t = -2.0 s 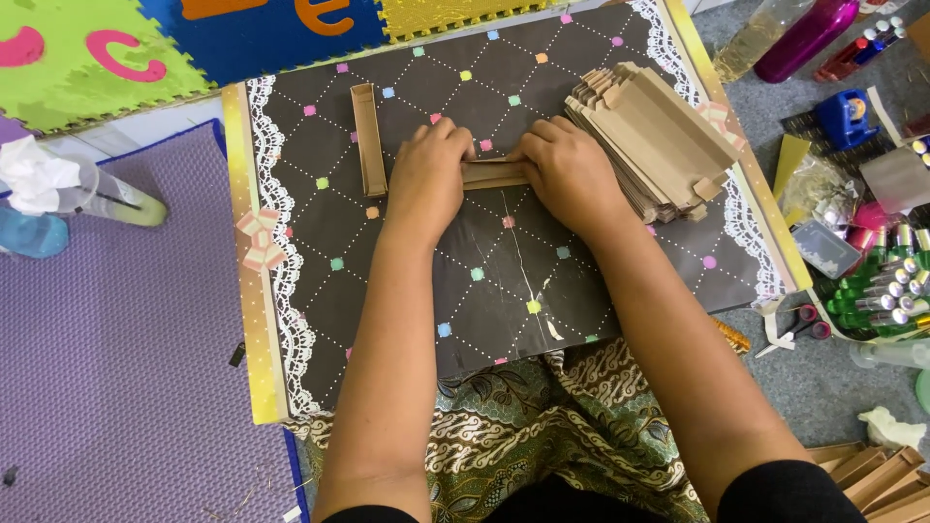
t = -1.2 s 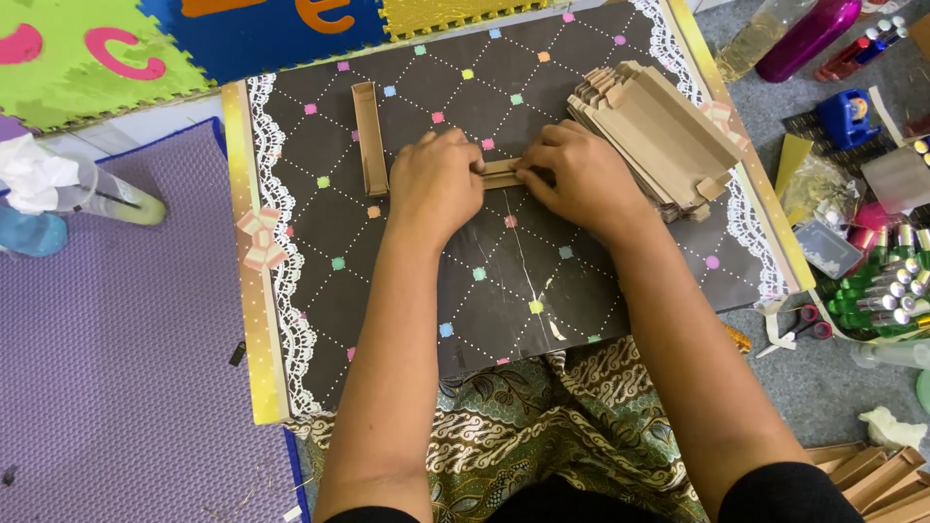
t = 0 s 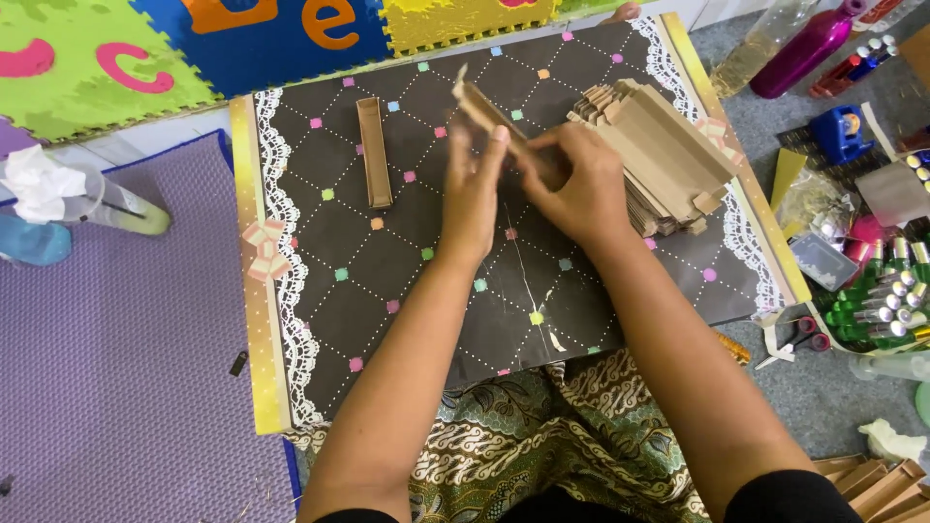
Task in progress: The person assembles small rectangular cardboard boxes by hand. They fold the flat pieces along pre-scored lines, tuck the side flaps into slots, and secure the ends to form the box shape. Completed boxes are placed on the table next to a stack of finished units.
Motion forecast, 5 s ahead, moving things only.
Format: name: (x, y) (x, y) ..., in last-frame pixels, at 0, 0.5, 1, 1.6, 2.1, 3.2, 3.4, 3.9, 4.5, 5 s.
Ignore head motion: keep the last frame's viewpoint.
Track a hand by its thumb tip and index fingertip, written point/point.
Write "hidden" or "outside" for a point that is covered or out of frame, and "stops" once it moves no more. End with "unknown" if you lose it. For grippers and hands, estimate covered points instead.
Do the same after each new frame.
narrow brown cardboard box: (507, 134) (509, 147) (529, 135) (537, 152) (511, 137) (515, 143) (520, 143) (534, 136) (558, 141) (561, 151)
left hand: (501, 131)/(456, 102) (506, 138)/(500, 104) (517, 141)/(516, 90) (534, 147)/(532, 113) (502, 137)/(504, 111) (509, 135)/(515, 111) (514, 138)/(522, 113) (536, 146)/(533, 121) (542, 161)/(558, 136) (537, 177)/(554, 168)
right hand: (523, 166)/(531, 148) (520, 154)/(519, 131) (538, 148)/(545, 118) (546, 133)/(542, 124) (505, 189)/(514, 130) (527, 156)/(528, 118) (523, 152)/(538, 121) (547, 134)/(549, 114) (558, 129)/(584, 71) (578, 117)/(590, 86)

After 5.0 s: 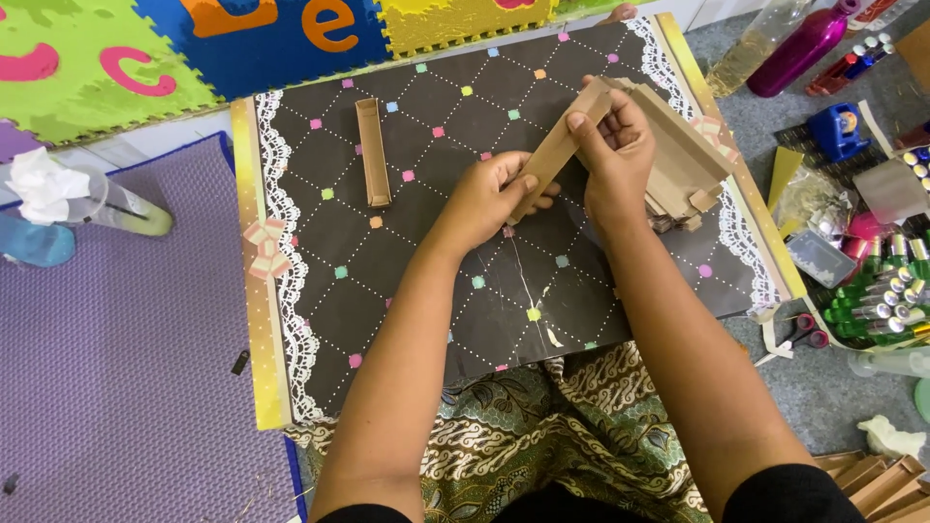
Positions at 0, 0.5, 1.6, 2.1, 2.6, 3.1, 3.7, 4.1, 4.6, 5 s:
narrow brown cardboard box: (557, 150) (560, 147) (530, 170) (537, 171) (529, 169) (531, 195) (538, 206) stops
left hand: (533, 175)/(550, 167) (539, 177)/(555, 189) (535, 174)/(559, 151) (555, 180)/(566, 152) (523, 153)/(512, 152) (507, 133)/(500, 131) (506, 151)/(507, 104) (501, 147)/(531, 134) (511, 144)/(510, 124) (515, 141)/(520, 125)
right hand: (573, 116)/(585, 85) (577, 107)/(605, 70) (524, 149)/(533, 107) (533, 143)/(537, 108) (537, 138)/(554, 78) (528, 151)/(536, 124) (544, 138)/(545, 101) (541, 142)/(532, 122) (524, 157)/(528, 123) (529, 142)/(532, 126)

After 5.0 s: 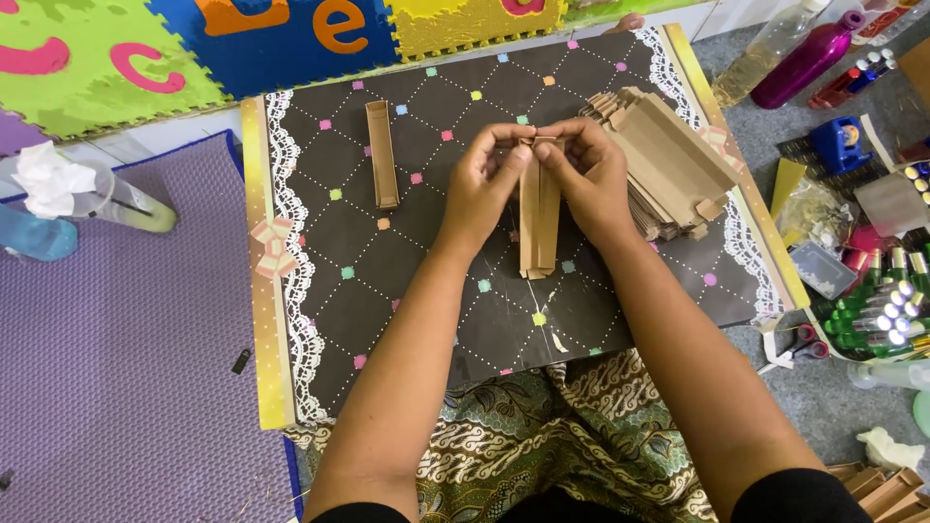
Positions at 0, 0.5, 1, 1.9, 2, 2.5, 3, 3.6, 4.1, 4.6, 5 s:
narrow brown cardboard box: (539, 208) (533, 214) (532, 218) (533, 142) (568, 144) (540, 191) (558, 219) (549, 223) (533, 223) (524, 214) (512, 213)
left hand: (525, 146)/(530, 130) (530, 161)/(526, 135) (531, 154)/(531, 138) (452, 143)/(454, 100) (484, 175)/(508, 119) (539, 151)/(519, 111) (547, 164)/(539, 154) (548, 160)/(533, 151) (545, 175)/(535, 148) (557, 173)/(549, 154) (537, 165)/(529, 150)
right hand: (538, 146)/(542, 131) (542, 136)/(532, 132) (541, 138)/(526, 143) (580, 134)/(616, 77) (594, 116)/(650, 67) (539, 152)/(568, 119) (556, 137)/(562, 136) (556, 137)/(567, 137) (559, 139)/(572, 123) (562, 130)/(556, 135) (547, 149)/(533, 139)

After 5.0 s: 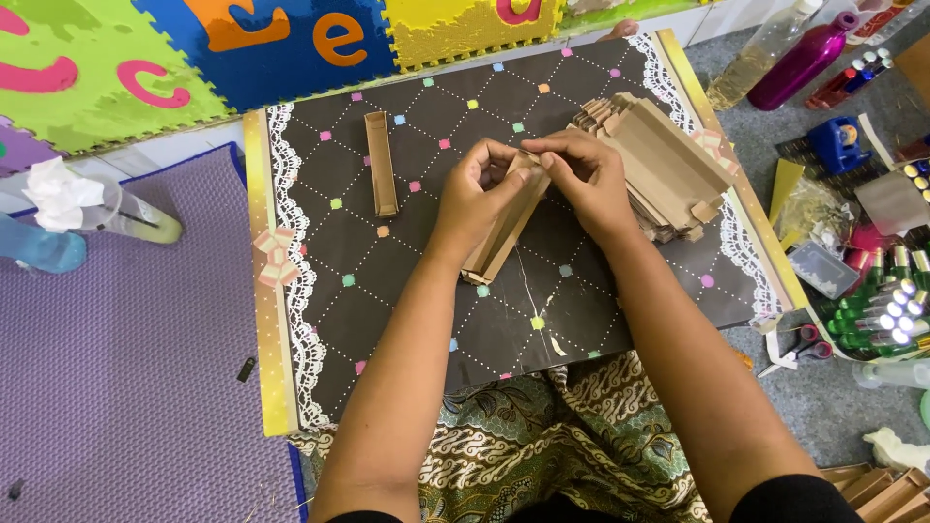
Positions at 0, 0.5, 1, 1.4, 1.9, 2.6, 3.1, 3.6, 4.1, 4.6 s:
narrow brown cardboard box: (507, 219) (519, 217) (542, 207) (521, 213) (515, 219) (512, 217) (519, 223) (527, 226) (511, 183) (458, 147)
left hand: (531, 172)/(523, 158) (535, 180)/(531, 151) (514, 152)/(513, 152) (512, 148)/(511, 150) (515, 153)/(521, 137) (513, 156)/(515, 145) (521, 172)/(523, 152) (530, 162)/(527, 147) (509, 150)/(516, 150) (422, 131)/(448, 107)
right hand: (541, 156)/(527, 147) (564, 133)/(552, 125) (538, 158)/(545, 125) (524, 164)/(532, 145) (524, 160)/(538, 115) (507, 184)/(523, 146) (527, 150)/(531, 146) (534, 147)/(531, 148) (514, 179)/(537, 118) (507, 194)/(516, 139)

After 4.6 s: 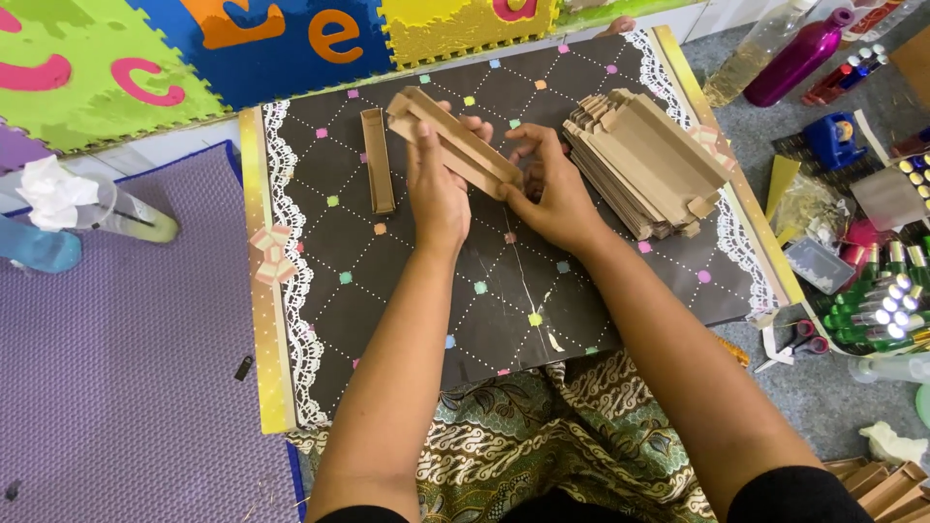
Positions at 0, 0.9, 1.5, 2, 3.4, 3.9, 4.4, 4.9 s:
narrow brown cardboard box: (455, 144) (505, 191) (478, 163) (433, 153) (517, 188) (512, 195) (519, 201) (505, 163)
left hand: (419, 128)/(444, 103) (515, 168)/(526, 150) (453, 127)/(485, 102) (401, 129)/(419, 95) (512, 168)/(540, 180) (512, 168)/(539, 175) (530, 176)/(538, 169) (468, 155)/(493, 126)
right hand: (504, 191)/(513, 136) (523, 156)/(536, 114) (538, 153)/(533, 140) (475, 222)/(479, 197) (557, 137)/(549, 104) (555, 140)/(540, 125) (549, 144)/(547, 135) (549, 155)/(546, 149)

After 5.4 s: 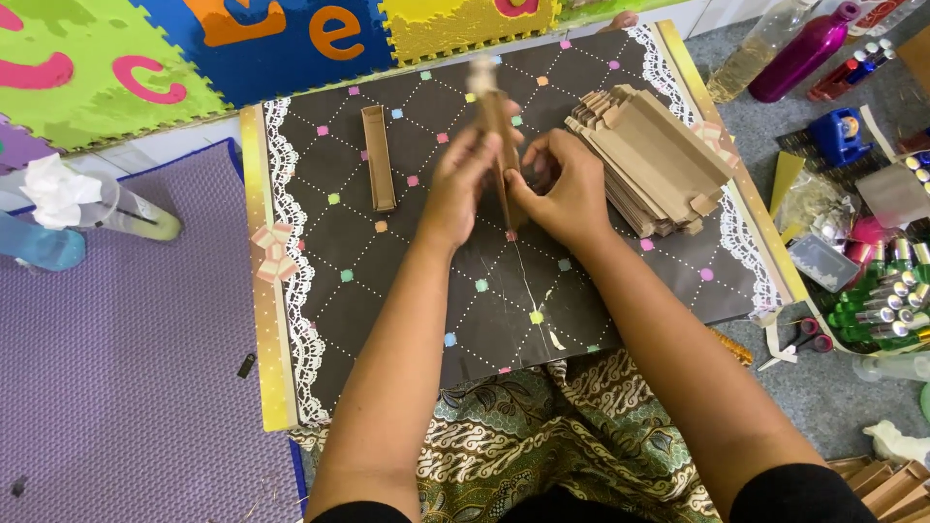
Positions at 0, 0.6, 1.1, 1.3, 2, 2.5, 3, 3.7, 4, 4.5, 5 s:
narrow brown cardboard box: (501, 154) (524, 193) (513, 193) (506, 191) (505, 193) (490, 184) (489, 122) (498, 136) (498, 132) (493, 131) (486, 137)
left hand: (496, 135)/(511, 109) (532, 160)/(542, 149) (529, 159)/(538, 151) (519, 156)/(527, 141) (521, 165)/(534, 147) (484, 144)/(514, 139) (434, 119)/(434, 93) (470, 126)/(467, 114) (456, 119)/(459, 104) (450, 116)/(425, 79) (467, 123)/(430, 70)
right hand: (513, 175)/(530, 168) (556, 134)/(551, 125) (566, 133)/(551, 124) (534, 145)/(534, 122) (551, 139)/(539, 118) (534, 149)/(528, 120) (548, 142)/(553, 119) (531, 146)/(538, 135) (533, 144)/(537, 131) (523, 151)/(534, 139) (508, 173)/(520, 153)

